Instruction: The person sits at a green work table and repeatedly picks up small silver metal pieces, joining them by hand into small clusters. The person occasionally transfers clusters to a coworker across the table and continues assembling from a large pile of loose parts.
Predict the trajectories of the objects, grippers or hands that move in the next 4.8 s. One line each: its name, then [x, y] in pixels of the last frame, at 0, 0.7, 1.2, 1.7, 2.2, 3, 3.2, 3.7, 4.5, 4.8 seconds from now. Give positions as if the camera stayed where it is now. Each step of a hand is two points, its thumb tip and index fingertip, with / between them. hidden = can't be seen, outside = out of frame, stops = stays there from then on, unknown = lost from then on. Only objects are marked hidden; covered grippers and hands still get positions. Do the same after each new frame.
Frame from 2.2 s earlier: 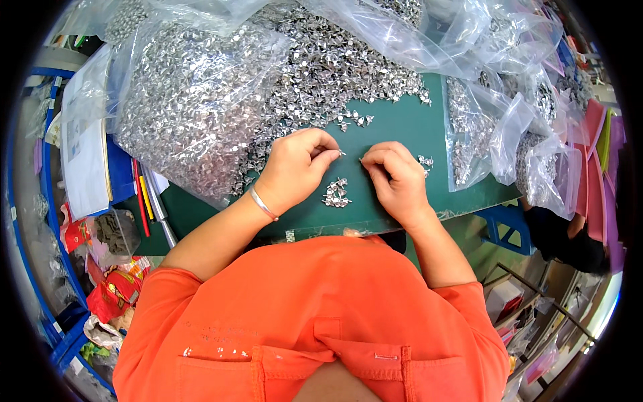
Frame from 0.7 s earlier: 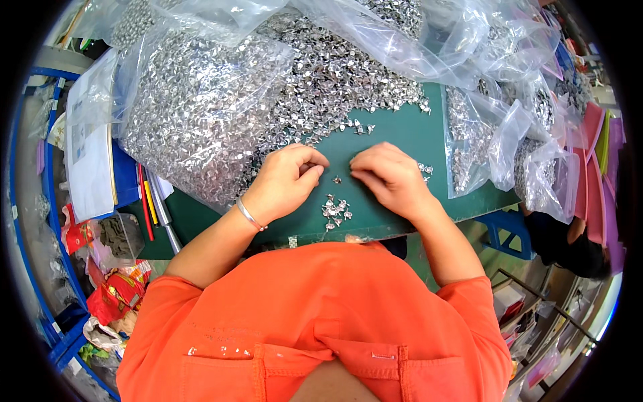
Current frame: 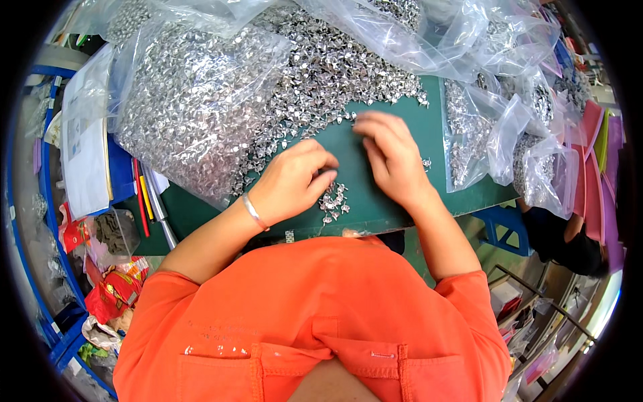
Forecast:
small silver metal piece: hidden [368, 160] [367, 162] [366, 163] [336, 170] hidden hidden hidden hidden hidden
left hand: [330, 177]/[331, 170] [355, 147]/[359, 138] [346, 173]/[348, 167] [341, 165]/[342, 158] [319, 156]/[326, 153] [339, 170]/[343, 159] [338, 178]/[342, 174] [329, 171]/[335, 167] [324, 171]/[331, 165] [296, 149]/[304, 124]
right hand: [369, 139]/[360, 127] [380, 160]/[378, 149] [367, 166]/[367, 162] [370, 169]/[372, 158] [341, 174]/[341, 165] [352, 173]/[352, 169] [362, 178]/[363, 174] [366, 168]/[370, 160] [345, 141]/[343, 135] [381, 140]/[372, 130]

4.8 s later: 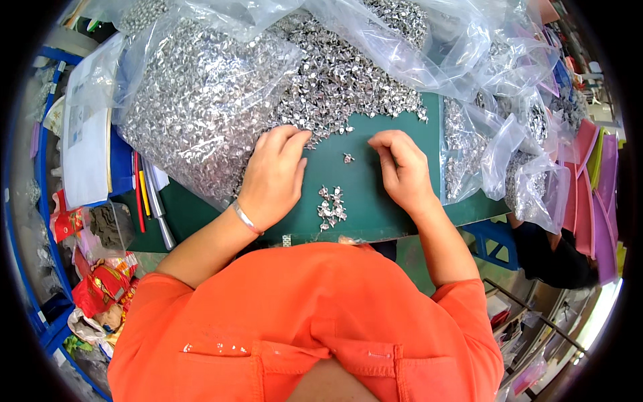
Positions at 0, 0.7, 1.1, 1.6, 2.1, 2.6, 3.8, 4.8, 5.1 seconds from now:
small silver metal piece: hidden [361, 168] [361, 171] [354, 188] hidden hidden hidden hidden hidden
left hand: [299, 156]/[309, 132] [310, 166]/[319, 153] [327, 167]/[335, 153] [320, 166]/[326, 157] [323, 169]/[329, 159] [324, 175]/[329, 163] [320, 182]/[323, 177] [329, 181]/[330, 176] [322, 183]/[324, 177]
right hand: [380, 152]/[373, 142] [377, 147]/[368, 135] [366, 179]/[364, 173] [361, 158]/[353, 149] [348, 168]/[343, 156] [346, 174]/[347, 166] [353, 150]/[352, 147] [366, 152]/[370, 145] [394, 164]/[394, 156]

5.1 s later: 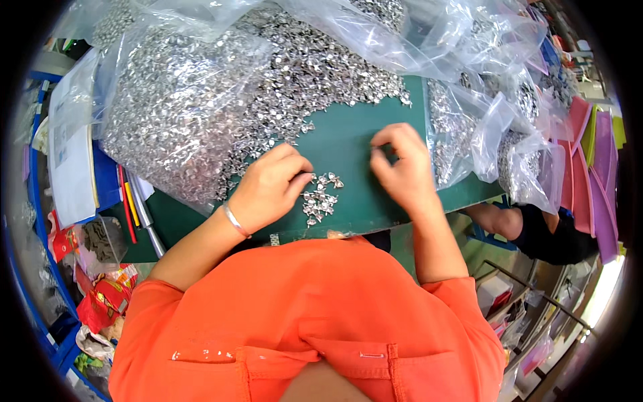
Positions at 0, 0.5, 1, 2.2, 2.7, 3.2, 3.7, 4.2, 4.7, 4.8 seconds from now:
small silver metal piece: hidden hidden hidden [332, 153] [337, 166] [336, 164] [335, 172] hidden hidden hidden
right hand: [380, 152]/[380, 143] [321, 153]/[300, 142] [359, 137]/[350, 131] [354, 145]/[354, 141] [352, 169]/[350, 169] [350, 156]/[349, 153] [343, 170]/[343, 167] [329, 162]/[325, 158] [330, 166]/[328, 162] [330, 171]/[328, 166]

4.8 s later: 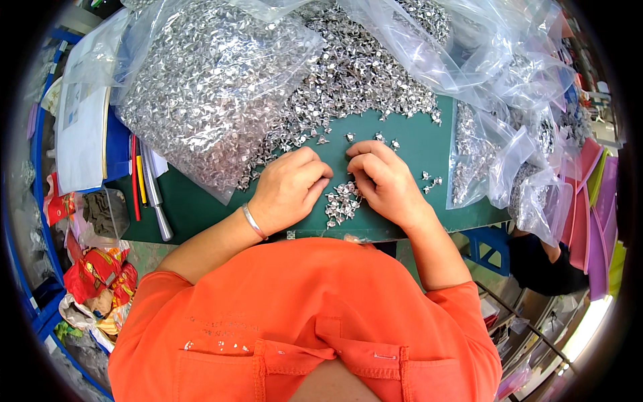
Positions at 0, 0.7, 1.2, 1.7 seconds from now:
small silver metal piece: [350, 137] [351, 155] [352, 168] hidden
right hand: [354, 176]/[354, 170] [350, 146]/[350, 144] [358, 172]/[361, 168] [351, 178]/[351, 175]

